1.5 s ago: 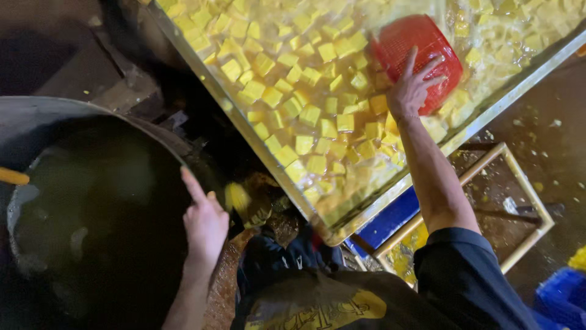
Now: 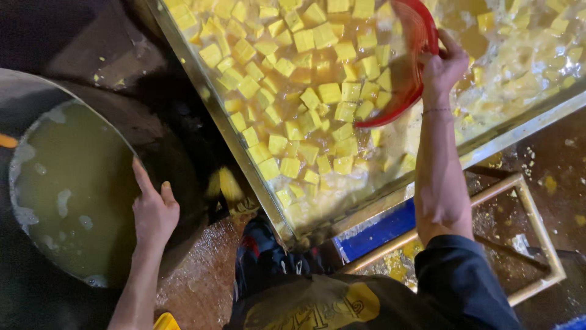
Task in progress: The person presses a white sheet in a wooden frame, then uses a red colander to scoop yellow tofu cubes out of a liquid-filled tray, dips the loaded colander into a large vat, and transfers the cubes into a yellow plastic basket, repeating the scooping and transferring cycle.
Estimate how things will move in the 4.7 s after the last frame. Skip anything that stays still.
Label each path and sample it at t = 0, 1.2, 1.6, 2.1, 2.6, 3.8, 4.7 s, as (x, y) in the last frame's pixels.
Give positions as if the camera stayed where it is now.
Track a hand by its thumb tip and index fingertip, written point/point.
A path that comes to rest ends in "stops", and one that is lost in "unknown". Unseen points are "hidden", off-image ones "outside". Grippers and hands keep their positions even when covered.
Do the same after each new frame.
red plastic colander: (403, 62) (421, 79) (414, 82) (400, 77) (383, 75) (145, 148) outside
batch of yellow tofu cubes: hidden hidden hidden (375, 80) (369, 75) (122, 140) outside
left hand: (167, 184)/(131, 157) (170, 184)/(134, 159) (169, 185)/(134, 160) (166, 181)/(130, 154) (304, 132)/(284, 103) (101, 271)/(95, 221) outside
right hand: (422, 54)/(434, 28) (463, 51)/(457, 22) (435, 61)/(443, 41) (439, 83)/(455, 56) (433, 95)/(455, 73) (309, 141)/(290, 104) outside

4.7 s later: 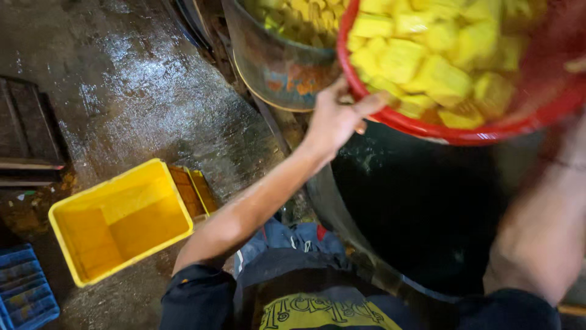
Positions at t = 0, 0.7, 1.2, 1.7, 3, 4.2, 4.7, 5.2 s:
red plastic colander: (467, 57) outside outside (511, 37) (408, 210) outside outside outside
batch of yellow tofu cubes: (438, 57) outside outside hidden hidden hidden hidden hidden
left hand: (384, 97)/(376, 82) (320, 31)/(335, 40) (363, 61)/(375, 56) (419, 42)/(435, 59) (304, 37)/(307, 17) outside outside outside
right hand: (541, 106)/(553, 86) outside outside (528, 111)/(578, 92) (420, 254)/(437, 248) outside outside outside

